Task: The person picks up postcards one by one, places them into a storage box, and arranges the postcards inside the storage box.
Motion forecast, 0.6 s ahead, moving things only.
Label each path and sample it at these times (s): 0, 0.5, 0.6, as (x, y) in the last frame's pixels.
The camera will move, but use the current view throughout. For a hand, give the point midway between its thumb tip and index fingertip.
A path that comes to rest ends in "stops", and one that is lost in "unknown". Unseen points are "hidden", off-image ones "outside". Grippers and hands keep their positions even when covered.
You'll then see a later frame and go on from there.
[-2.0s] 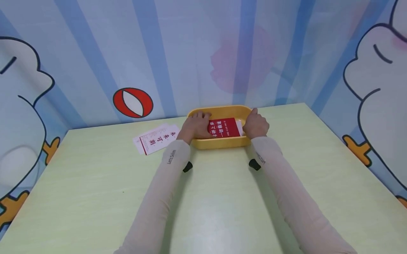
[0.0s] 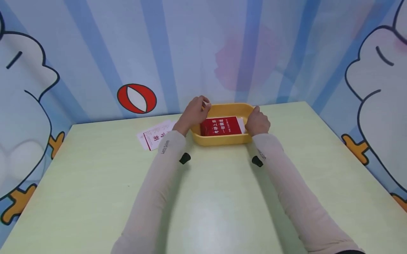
left hand: (209, 106) (195, 105) (193, 105)

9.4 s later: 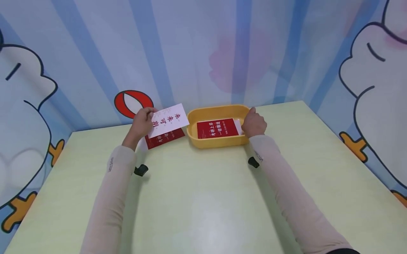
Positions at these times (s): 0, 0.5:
white postcard with red calligraphy: (167, 121) (177, 118)
left hand: (159, 113) (168, 111)

